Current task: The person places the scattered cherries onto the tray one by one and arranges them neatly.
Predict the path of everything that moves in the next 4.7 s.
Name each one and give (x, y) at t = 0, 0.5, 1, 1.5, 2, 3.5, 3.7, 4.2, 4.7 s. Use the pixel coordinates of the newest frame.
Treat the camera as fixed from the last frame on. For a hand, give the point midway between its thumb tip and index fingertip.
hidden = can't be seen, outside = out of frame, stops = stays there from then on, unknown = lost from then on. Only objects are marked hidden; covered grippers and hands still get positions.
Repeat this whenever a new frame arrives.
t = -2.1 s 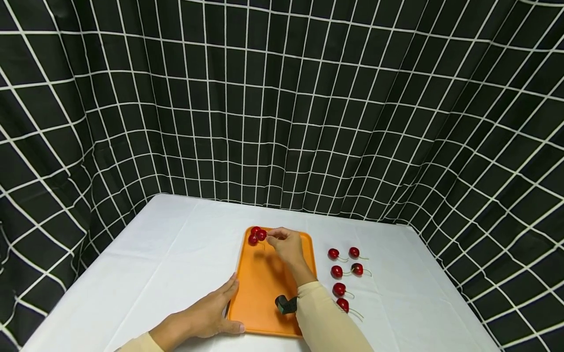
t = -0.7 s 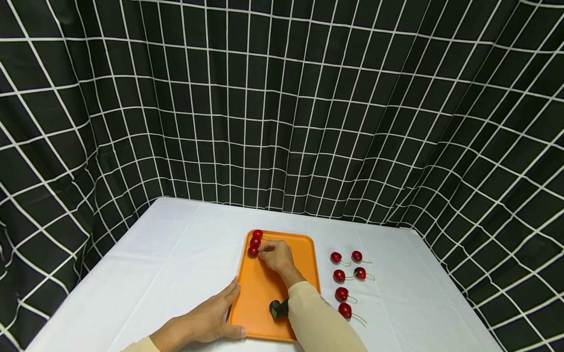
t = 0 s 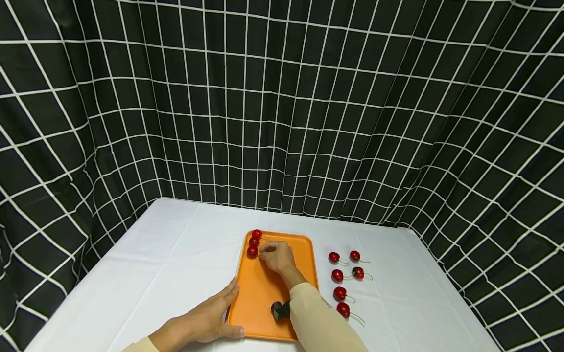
red cherry with dark patch: (358, 273) (358, 273) (358, 273) (358, 273) (358, 273) (358, 273) (358, 274) (367, 267) (371, 251)
right hand: (265, 253) (279, 240) (307, 223) (341, 226) (369, 233) (371, 275) (372, 277) (381, 268) (385, 252)

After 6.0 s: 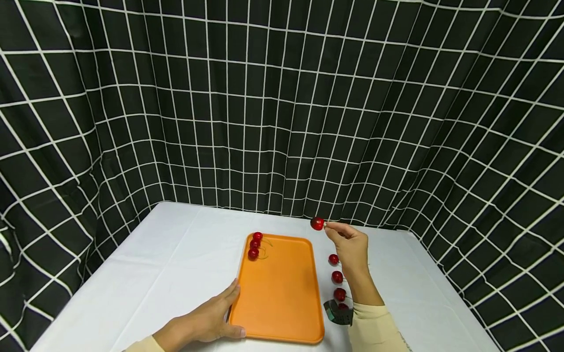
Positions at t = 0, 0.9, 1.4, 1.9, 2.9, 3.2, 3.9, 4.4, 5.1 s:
red cherry with dark patch: (317, 224) (278, 228) (263, 238) (253, 255) (250, 263) stops
right hand: (333, 226) (292, 230) (276, 240) (266, 255) (262, 263) (263, 264) (277, 244) (308, 225) (357, 226)

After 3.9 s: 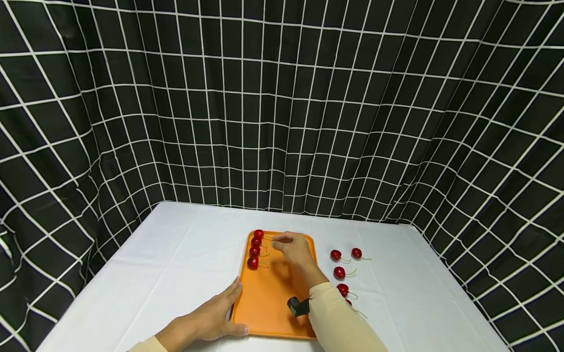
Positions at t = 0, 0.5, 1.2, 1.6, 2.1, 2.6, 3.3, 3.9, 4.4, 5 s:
right hand: (278, 242) (309, 222) (358, 222) (376, 230) (373, 246) (370, 254) (368, 257) stops

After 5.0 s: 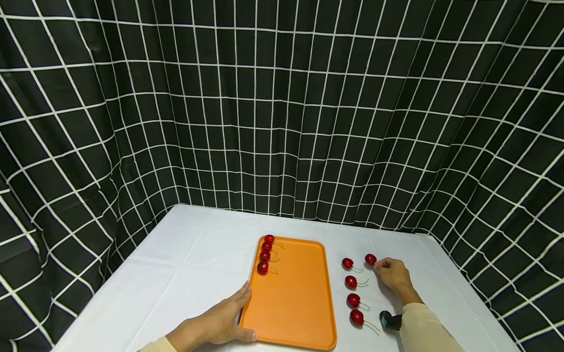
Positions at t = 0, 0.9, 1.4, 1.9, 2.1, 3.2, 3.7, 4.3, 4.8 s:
red cherry: (370, 259) (377, 241) (354, 228) (324, 223) (307, 223) (269, 249) (263, 262) (259, 276) (261, 276)
right hand: (382, 269) (391, 246) (368, 233) (339, 228) (322, 229) (282, 254) (276, 267) (274, 278) (274, 277)

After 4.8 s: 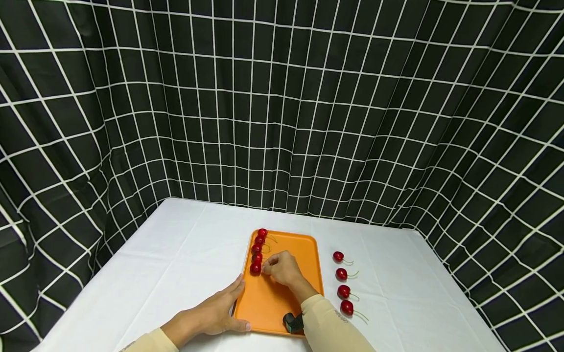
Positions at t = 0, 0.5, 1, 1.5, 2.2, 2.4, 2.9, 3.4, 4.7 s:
right hand: (268, 270) (268, 270) (271, 264) (283, 247) (320, 240) (338, 245) (365, 270) (361, 292) (362, 308)

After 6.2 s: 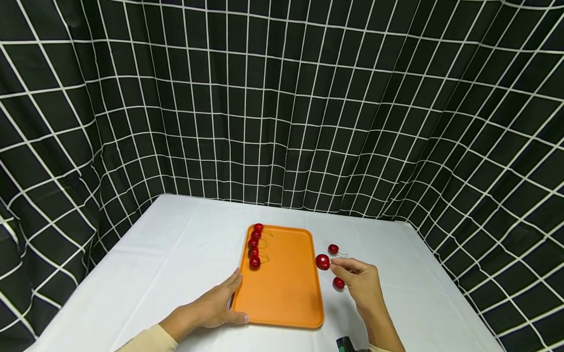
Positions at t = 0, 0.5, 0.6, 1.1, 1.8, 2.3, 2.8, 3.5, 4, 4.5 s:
red cherry: (323, 262) (302, 256) (298, 255) (279, 255) (260, 259) (254, 269) (253, 275) stops
right hand: (337, 263) (316, 259) (312, 258) (292, 256) (273, 260) (266, 270) (264, 274) (266, 274) (275, 268) (315, 246)

